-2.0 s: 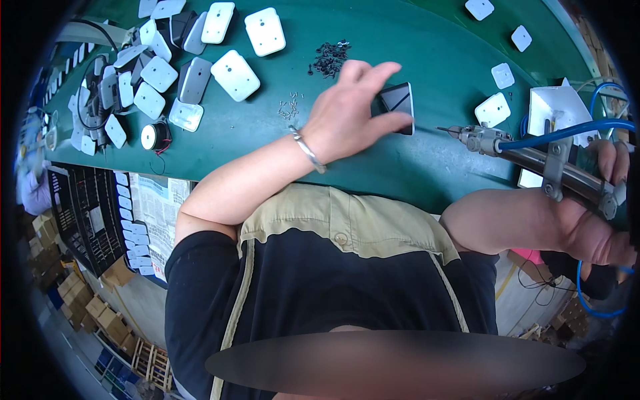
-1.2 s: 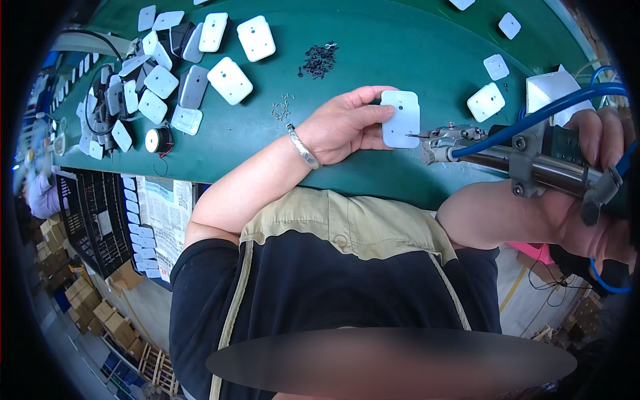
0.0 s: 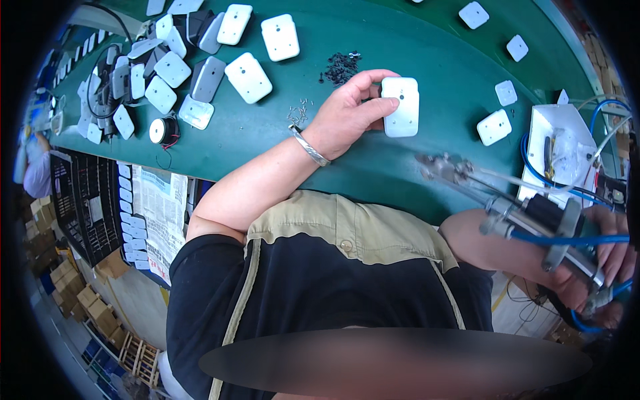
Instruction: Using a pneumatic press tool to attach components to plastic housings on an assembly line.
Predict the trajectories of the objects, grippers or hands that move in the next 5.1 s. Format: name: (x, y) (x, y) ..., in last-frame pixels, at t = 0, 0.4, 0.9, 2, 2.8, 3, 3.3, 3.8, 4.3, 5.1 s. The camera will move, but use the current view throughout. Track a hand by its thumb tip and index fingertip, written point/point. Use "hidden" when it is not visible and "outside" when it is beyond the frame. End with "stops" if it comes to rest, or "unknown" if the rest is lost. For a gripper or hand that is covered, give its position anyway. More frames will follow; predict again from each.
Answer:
pneumatic screwdriver with blue hose: (543, 201) (547, 210) (560, 192) (559, 157) (544, 170) (542, 176) (540, 176) (542, 177) (541, 177) (540, 172)
white and black plastic housing: (400, 106) (392, 111) outside outside hidden hidden hidden hidden hidden hidden
white and black plastic housing: hidden outside outside (420, 42) (425, 146) stops
left hand: (399, 104)/(401, 83) (392, 98)/(394, 83) outside (433, 38)/(423, 23) (432, 151)/(431, 130) (431, 149)/(431, 130) (429, 149)/(431, 129) (436, 147)/(427, 129) (439, 146)/(429, 135) (430, 143)/(427, 131)

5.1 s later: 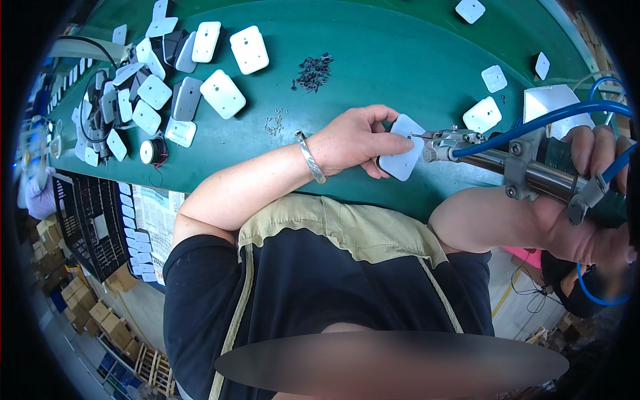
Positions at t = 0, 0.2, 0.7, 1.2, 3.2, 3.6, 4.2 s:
white and black plastic housing: (401, 147) (401, 146) (402, 147) (403, 146) (386, 120) (388, 124) (399, 124)
left hand: (412, 143)/(410, 129) (413, 144)/(407, 131) (413, 143)/(410, 134) (415, 142)/(410, 132) (393, 118)/(397, 100) (395, 117)/(396, 102) (397, 115)/(406, 105)

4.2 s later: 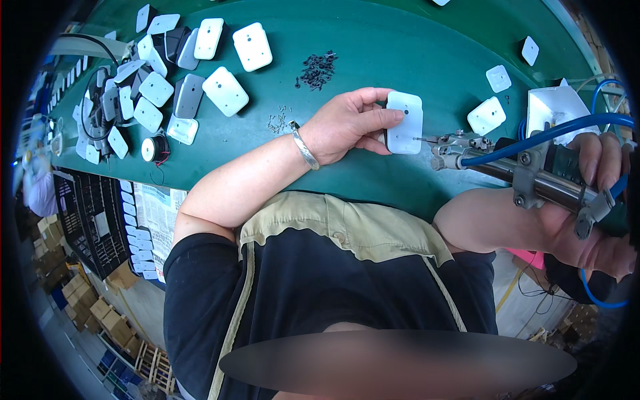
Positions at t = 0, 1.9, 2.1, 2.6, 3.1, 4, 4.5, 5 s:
pneumatic screwdriver with blue hose: (535, 178) (535, 200) (537, 216) (542, 185) (545, 147) (547, 160) (539, 164) (535, 163)
white and black plastic housing: (403, 123) (386, 100) (379, 99) outside outside stops
white and black plastic housing: hidden hidden outside outside outside (391, 129) (405, 142) (406, 145)
left hand: (402, 113)/(410, 104) (395, 99)/(393, 79) (388, 87)/(389, 73) outside outside (409, 131)/(409, 115) (425, 144)/(422, 124) (421, 146)/(422, 126)

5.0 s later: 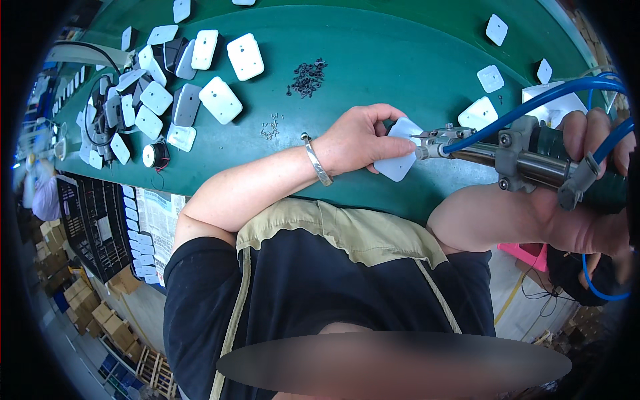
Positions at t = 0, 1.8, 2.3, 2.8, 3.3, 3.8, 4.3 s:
pneumatic screwdriver with blue hose: (520, 158) (511, 165) (522, 158) (516, 168) (528, 199) (519, 188) (531, 157)
white and black plastic housing: (398, 149) (395, 129) (388, 122) (400, 129) (388, 107) (351, 55) hidden
left hand: (411, 149)/(412, 130) (391, 121)/(400, 104) (390, 120)/(388, 98) (398, 125)/(402, 108) (386, 106)/(386, 86) (349, 41)/(347, 20) outside

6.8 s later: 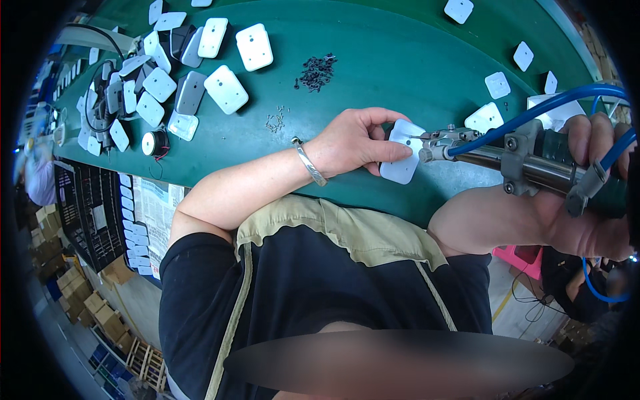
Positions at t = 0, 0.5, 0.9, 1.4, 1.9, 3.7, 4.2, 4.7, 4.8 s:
pneumatic screwdriver with blue hose: hidden (553, 184) (544, 180) (530, 174) (526, 179) hidden hidden (528, 157) (543, 179)
white and black plastic housing: (402, 151) (381, 122) (375, 125) (395, 129) (396, 130) (394, 122) (393, 122) (381, 104) (371, 98)
left hand: (409, 154)/(414, 128) (392, 126)/(397, 101) (385, 117)/(392, 104) (394, 125)/(402, 108) (392, 120)/(403, 108) (396, 136)/(398, 89) (393, 125)/(397, 95) (385, 107)/(389, 81) (375, 102)/(375, 74)

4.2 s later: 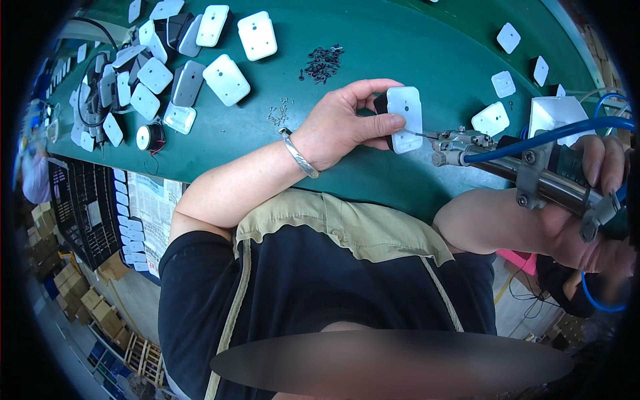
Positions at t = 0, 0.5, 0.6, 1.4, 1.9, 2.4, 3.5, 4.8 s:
pneumatic screwdriver with blue hose: hidden (543, 164) (552, 185) (530, 184) (538, 211) (545, 203) (563, 163) (545, 179)
white and black plastic housing: (404, 119) (392, 100) (381, 93) (409, 123) (391, 96) outside outside hidden
white and black plastic housing: (463, 2) (463, 2) (463, 2) (463, 2) (463, 2) (463, 2) (443, 29) (430, 159)
left hand: (402, 121)/(407, 90) (395, 103)/(399, 76) (385, 96)/(384, 68) (414, 122)/(413, 99) (395, 96)/(396, 71) outside (423, 30)/(419, 16) (430, 151)/(421, 130)

